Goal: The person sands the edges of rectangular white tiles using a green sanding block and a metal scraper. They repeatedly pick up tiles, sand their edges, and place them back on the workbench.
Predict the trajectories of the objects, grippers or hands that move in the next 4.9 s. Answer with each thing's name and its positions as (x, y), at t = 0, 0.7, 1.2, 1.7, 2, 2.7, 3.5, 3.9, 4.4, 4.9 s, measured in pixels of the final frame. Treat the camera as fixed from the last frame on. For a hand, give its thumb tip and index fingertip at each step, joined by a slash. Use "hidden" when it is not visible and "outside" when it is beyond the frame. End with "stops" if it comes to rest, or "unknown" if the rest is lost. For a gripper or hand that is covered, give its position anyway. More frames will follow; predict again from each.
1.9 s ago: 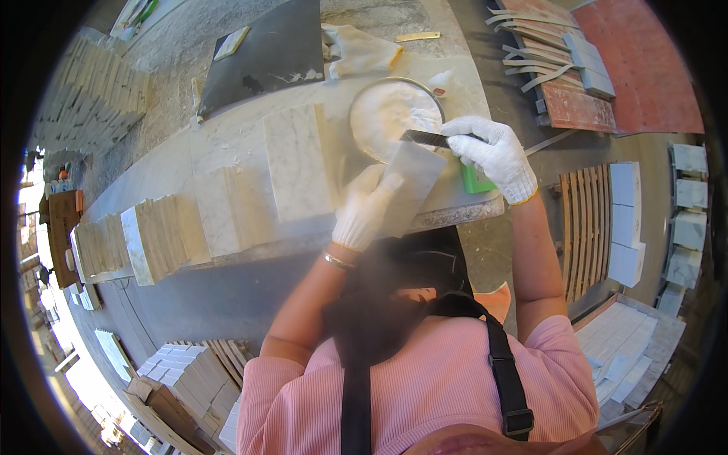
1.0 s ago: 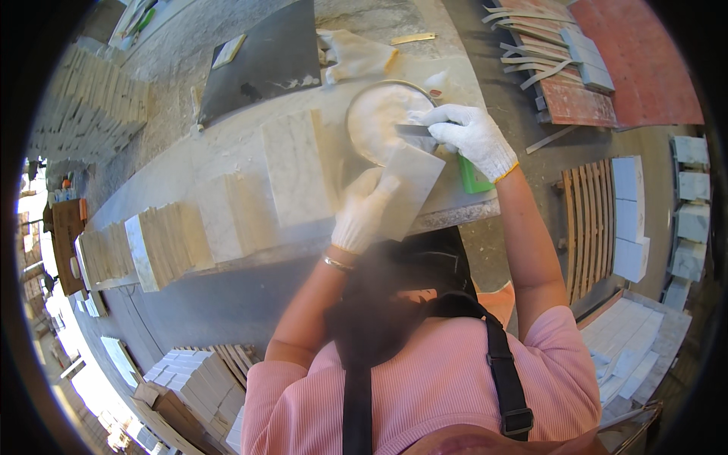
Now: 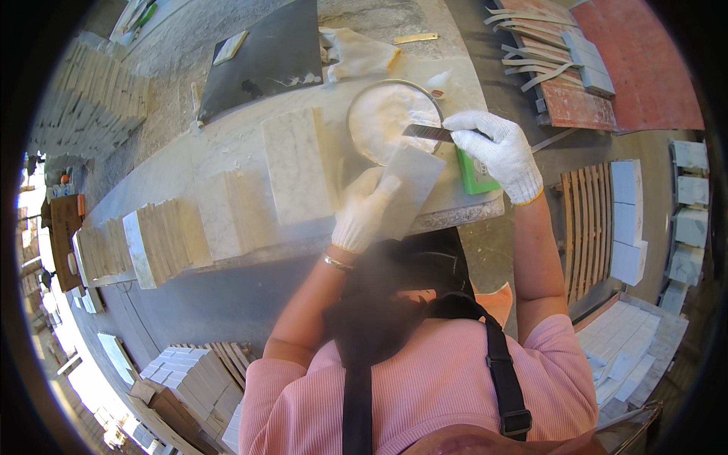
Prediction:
small translucent glue bottle: (439, 80) (439, 80) (440, 80) (457, 133) (452, 150) (448, 148) (448, 148) (449, 144) (457, 76) (441, 81)
right hand: (458, 137)/(449, 126) (445, 128)/(440, 120) (436, 92)/(442, 78) (458, 149)/(452, 119) (449, 166)/(444, 141) (447, 164)/(440, 135) (448, 164)/(440, 135) (448, 159)/(443, 133) (453, 81)/(455, 72) (463, 104)/(463, 95)

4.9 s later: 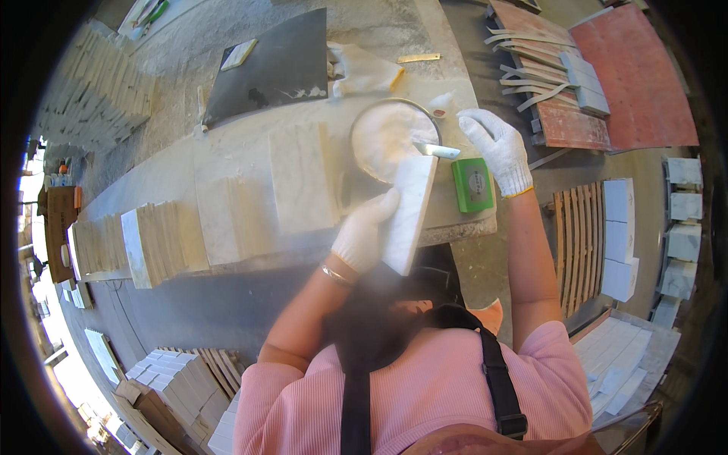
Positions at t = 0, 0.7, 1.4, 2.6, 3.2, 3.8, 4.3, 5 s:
metal scraper blade: (439, 150) (426, 141) (430, 155) (425, 162) (436, 152) stops
small translucent glue bottle: (442, 101) (442, 101) (442, 101) (442, 101) (442, 101) (444, 103) (457, 102) (456, 160)
left hand: (391, 191)/(406, 194) (400, 201)/(390, 191) (398, 198)/(389, 189) stops
right hand: (462, 124)/(462, 115) (443, 139)/(440, 131) (451, 154)/(443, 144) (448, 160)/(441, 149) (440, 143)/(439, 140) (440, 116)/(447, 97) (449, 111)/(449, 101) (450, 174)/(449, 146)

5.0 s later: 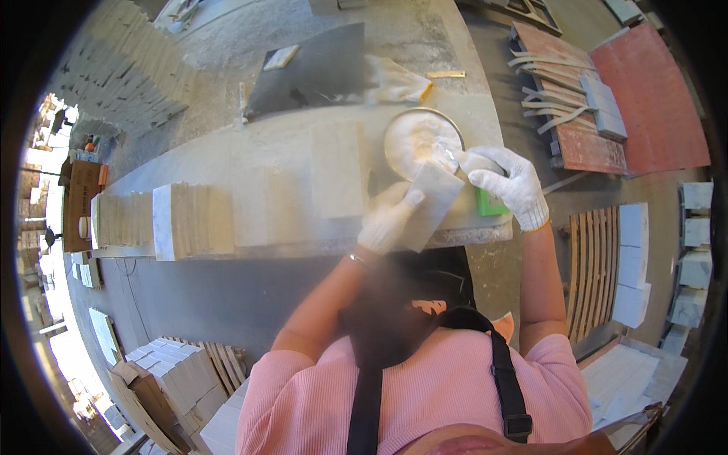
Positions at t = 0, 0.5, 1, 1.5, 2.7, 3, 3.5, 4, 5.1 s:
white marble tile: (429, 205) (429, 209) (430, 207) (429, 207) (430, 212) (433, 214) (434, 216) (435, 216) (339, 189)
metal scraper blade: (454, 157) (454, 157) (454, 157) (454, 157) (454, 157) (454, 157) (456, 147) (453, 150) (452, 180)
small translucent glue bottle: (477, 164) (471, 170) (470, 169) (469, 167) (468, 118) stops
left hand: (418, 191)/(418, 190) (419, 194)/(416, 192) (420, 194)/(417, 192) (421, 195)/(417, 192) (418, 196)/(419, 199) (420, 192)/(434, 195) (421, 195)/(433, 197) (426, 194)/(436, 199) (334, 175)/(340, 160)
right hand: (471, 177)/(471, 153) (465, 183)/(465, 161) (464, 181)/(461, 162) (462, 182)/(461, 161) (459, 132)/(463, 116) (478, 141)/(481, 132) (463, 145)/(459, 141) (466, 148)/(458, 142) (471, 175)/(470, 161)

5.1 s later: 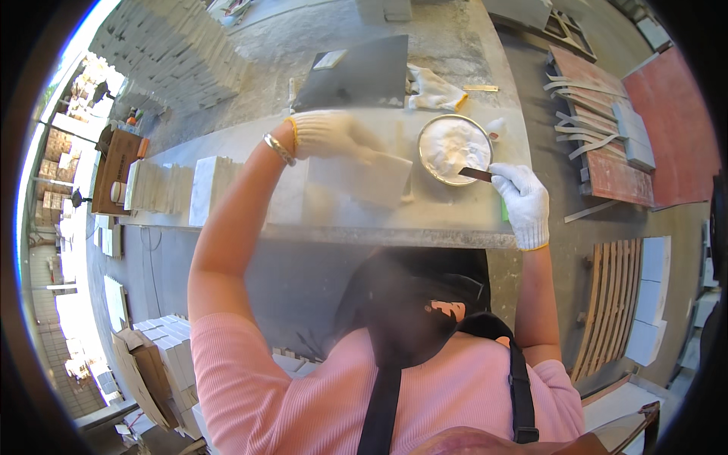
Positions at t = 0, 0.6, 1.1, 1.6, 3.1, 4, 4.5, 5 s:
white marble tile: (375, 177) (388, 187) (387, 185) (389, 189) (388, 180) (390, 172) (395, 172) (396, 171)
metal scraper blade: (478, 174) (435, 181) (409, 187) (409, 188) (406, 217) (424, 181) (383, 161) (397, 179)
left hand: (372, 163)/(379, 153) (399, 171)/(407, 155) (396, 159)/(401, 140) (396, 158)/(399, 140) (392, 155)/(395, 137) (377, 167)/(387, 153) (385, 160)/(390, 143) (376, 163)/(384, 149)
right hand: (498, 180)/(498, 167) (455, 191)/(450, 176) (434, 197)/(426, 180) (422, 212)/(414, 192) (419, 236)/(413, 212) (443, 200)/(439, 178) (413, 160)/(403, 148) (423, 182)/(410, 168)

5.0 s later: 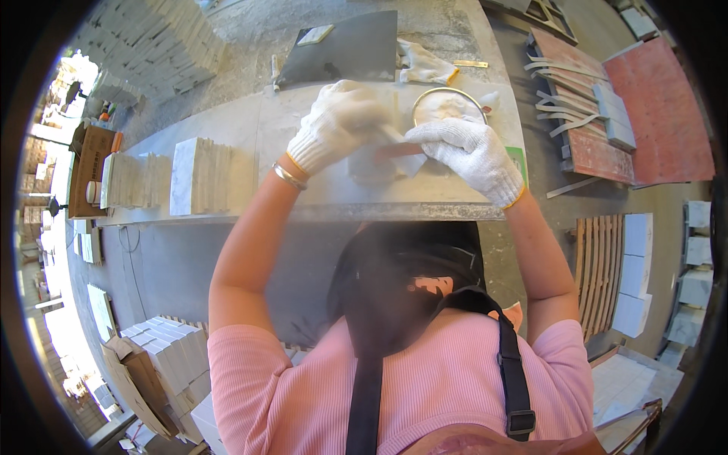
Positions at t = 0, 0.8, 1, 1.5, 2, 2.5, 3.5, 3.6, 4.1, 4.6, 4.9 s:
white marble tile: (394, 143) (392, 146) (393, 143) (392, 142) (394, 141) (395, 142) (384, 136) (382, 136) (376, 133) (384, 126) (381, 128)
metal scraper blade: (400, 149) (400, 145) (411, 140) (414, 140) (423, 140) (429, 143) (415, 143) (409, 147) (404, 129) (404, 146) (430, 160)
right hand: (426, 152)/(413, 138) (429, 157)/(419, 139) (434, 161)/(426, 138) (430, 162)/(424, 140) (439, 165)/(435, 139) (440, 165)/(438, 141) (426, 161)/(424, 135) (418, 162)/(417, 135) (435, 135)/(426, 118) (431, 148)/(417, 132) (465, 159)/(451, 143)

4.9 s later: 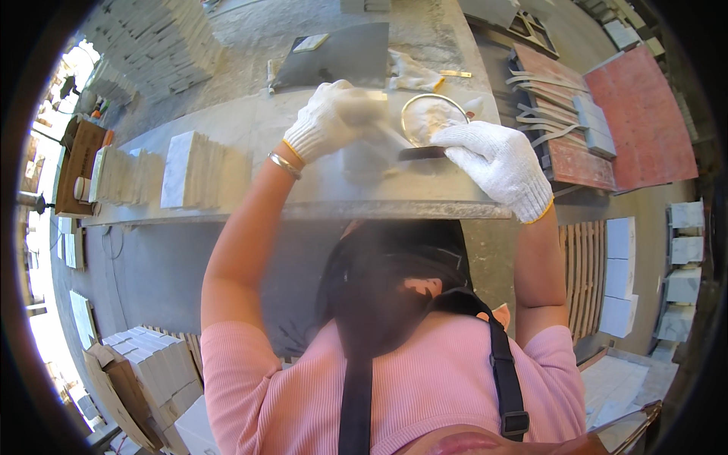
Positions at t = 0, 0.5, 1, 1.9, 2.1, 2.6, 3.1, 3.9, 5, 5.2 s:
white marble tile: (373, 127) (383, 162) (390, 162) (371, 109) stops
metal scraper blade: (421, 154) (422, 154) (447, 170) (436, 93) (373, 85) (374, 107) (379, 94) (387, 94) (400, 97) (400, 97)
left hand: (368, 134)/(375, 119) (390, 151)/(403, 140) (394, 185)/(398, 133) (368, 101)/(371, 93) (372, 111)/(372, 93) (381, 111)/(375, 107) (375, 115)/(372, 99) (377, 120)/(375, 98) stops
right hand: (453, 152)/(440, 137) (444, 161)/(434, 150) (465, 180)/(458, 164) (455, 97)/(450, 90) (407, 83)/(393, 74) (404, 102)/(382, 89) (417, 101)/(395, 82) (419, 107)/(404, 84) (424, 121)/(415, 93) (422, 121)/(412, 93)

